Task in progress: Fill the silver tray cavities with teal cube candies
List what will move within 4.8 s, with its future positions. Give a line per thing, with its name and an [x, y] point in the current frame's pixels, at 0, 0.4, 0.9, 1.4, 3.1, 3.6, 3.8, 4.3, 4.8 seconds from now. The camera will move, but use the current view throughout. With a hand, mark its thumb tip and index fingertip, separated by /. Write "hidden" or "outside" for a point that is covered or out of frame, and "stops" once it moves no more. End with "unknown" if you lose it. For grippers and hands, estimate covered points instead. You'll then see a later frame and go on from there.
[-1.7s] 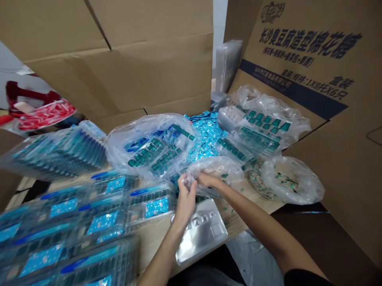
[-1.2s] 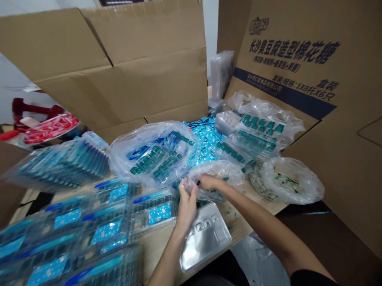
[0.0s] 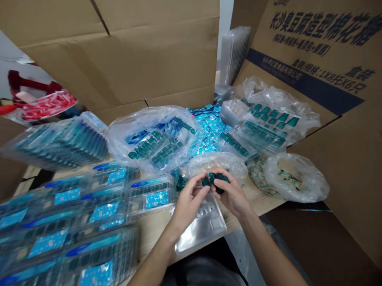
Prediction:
bunch of teal candies: [216, 181] [221, 189] [210, 207] [207, 221] [234, 221] [231, 218] [211, 224] stops
teal cube candy: hidden [196, 198] [195, 206] [190, 217] [174, 221] [177, 218] stops
left hand: [208, 186]/[206, 175] [196, 201]/[196, 187] [189, 212]/[195, 204] [183, 218]/[187, 219] [175, 226]/[177, 216] [180, 224]/[179, 213] [182, 229]/[186, 217] [190, 228]/[195, 222] [188, 227]/[189, 224]
right hand: [213, 180]/[213, 173] [216, 185]/[217, 178] [195, 210]/[198, 207] [193, 218]/[195, 219] [224, 224]/[225, 214] [224, 221]/[223, 210] [210, 229]/[206, 213] [205, 225]/[204, 218] [197, 227]/[201, 225]

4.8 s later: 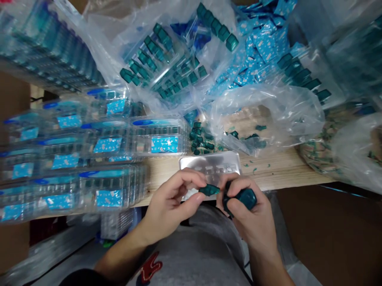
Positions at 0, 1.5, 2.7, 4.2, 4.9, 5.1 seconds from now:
bunch of teal candies: [240, 199] [246, 195] [217, 199] [221, 202] [237, 192] [229, 194]
teal cube candy: [209, 190] [197, 171] [202, 195] [203, 193] [200, 171] [199, 170]
left hand: [205, 194]/[207, 190] [195, 175]/[196, 175] [198, 200]/[203, 192] [201, 197]/[203, 187] [198, 175]/[200, 171] [204, 186]/[209, 176]
right hand: [219, 197]/[224, 196] [231, 184]/[229, 185] [208, 187]/[204, 194] [207, 190]/[205, 194] [236, 187]/[228, 173] [228, 187]/[220, 168]

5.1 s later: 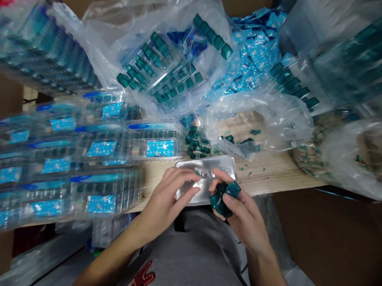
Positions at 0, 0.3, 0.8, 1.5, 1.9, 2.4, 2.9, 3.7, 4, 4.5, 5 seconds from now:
bunch of teal candies: [224, 199] [225, 199] [225, 200] [225, 194] [218, 191] [213, 192] [216, 200] [217, 246] [276, 248] [177, 241] [192, 233]
teal cube candy: hidden hidden hidden hidden hidden hidden hidden [193, 233] [52, 223] [125, 257] [162, 227]
left hand: [200, 190]/[204, 180] [204, 199]/[208, 197] [203, 196]/[206, 195] [204, 198]/[209, 198] [203, 198]/[213, 187] [193, 189]/[205, 182] [198, 194]/[209, 191] [192, 233]/[185, 227] [49, 220]/[44, 228] [125, 270]/[126, 241] [160, 231]/[164, 219]
right hand: [223, 191]/[215, 172] [224, 194]/[216, 180] [222, 189]/[222, 185] [222, 181]/[218, 179] [225, 181]/[213, 165] [216, 180]/[206, 174] [201, 196]/[199, 186] [214, 228]/[219, 227] [256, 226]/[266, 224] [173, 228]/[169, 218] [172, 222]/[169, 225]

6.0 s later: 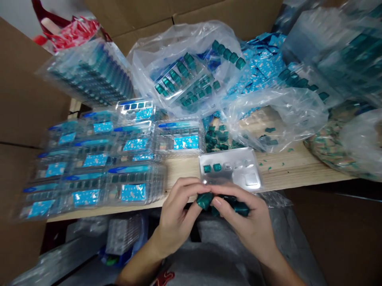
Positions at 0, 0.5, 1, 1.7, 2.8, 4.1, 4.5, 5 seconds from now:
bunch of teal candies: [232, 207] [246, 209] [243, 178] [251, 180] [265, 192] [276, 176] [272, 179] [280, 190]
teal cube candy: [205, 200] [221, 202] [226, 167] hidden [228, 167] stops
teal cube candy: hidden hidden hidden hidden [248, 196] [238, 166] stops
left hand: [202, 195]/[210, 191] [217, 200]/[224, 192] [199, 180]/[206, 173] [243, 183]/[252, 176] [250, 199]/[249, 188] [244, 170]/[245, 160] [242, 172]/[249, 161] [255, 182]/[266, 177]
right hand: [209, 198]/[203, 190] [224, 206]/[218, 192] [233, 168]/[222, 164] [237, 183]/[234, 147] [245, 194]/[240, 177] [271, 178]/[267, 163] [265, 181]/[269, 167] [260, 190]/[265, 173]

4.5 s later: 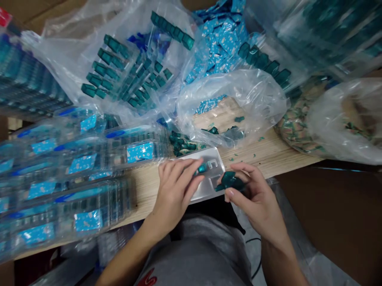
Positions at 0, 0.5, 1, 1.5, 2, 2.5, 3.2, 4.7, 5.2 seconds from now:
clear silvery blister tray: [194, 176] [194, 176] [194, 176] [194, 176] [194, 176] [194, 176] [194, 176] [45, 96] [141, 6]
bunch of teal candies: [231, 182] [233, 199] [243, 206] [215, 217] [230, 205] [229, 166] [256, 192] hidden hidden
teal cube candy: [169, 176] [169, 176] [169, 176] [169, 176] [169, 176] [169, 176] [169, 177] [59, 126] [52, 107]
teal cube candy: [182, 173] [182, 173] [182, 173] [182, 173] [182, 173] [182, 173] [181, 172] [65, 116] [58, 95]
teal cube candy: [191, 170] [191, 170] [191, 170] [191, 170] [191, 170] [191, 170] [192, 170] [80, 103] [73, 82]
teal cube candy: [201, 168] [202, 167] [202, 167] [202, 167] [202, 167] [202, 167] [202, 167] [45, 82] [57, 58]
teal cube candy: hidden [211, 194] [175, 178] [193, 224] [210, 206] [208, 164] [213, 163] [34, 51] [59, 33]
left hand: [202, 177]/[208, 163] [208, 193]/[217, 186] [175, 173]/[174, 174] [190, 217]/[198, 218] [188, 216]/[193, 198] [188, 201]/[191, 203] [187, 198]/[188, 205] [56, 144]/[65, 152] outside
right hand: [224, 186]/[229, 168] [215, 199]/[215, 183] [218, 197]/[217, 188] [196, 219]/[193, 212] [212, 200]/[207, 194] [213, 165]/[203, 161] [240, 186]/[234, 172] unknown

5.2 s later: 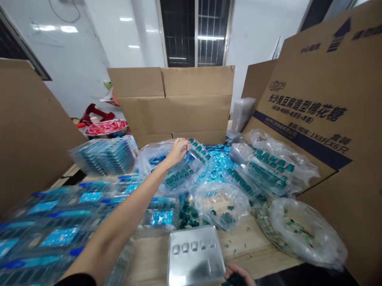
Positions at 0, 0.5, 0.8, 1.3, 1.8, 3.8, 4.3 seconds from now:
clear silvery blister tray: [190, 156] [178, 168] [164, 166] stops
bunch of teal candies: hidden [221, 258] [204, 247] [177, 237] [222, 218] hidden hidden
teal cube candy: [145, 182] [148, 174] [150, 169] stops
teal cube candy: [153, 179] [155, 171] [156, 167] stops
teal cube candy: [159, 175] [161, 168] [162, 164] stops
teal cube candy: [166, 171] [167, 164] [168, 160] stops
teal cube candy: [173, 168] [173, 161] [173, 158] stops
left hand: [194, 148]/[193, 145] [194, 151]/[193, 147] [166, 189]/[174, 191] [168, 240]/[170, 238] [150, 241]/[151, 244] unknown

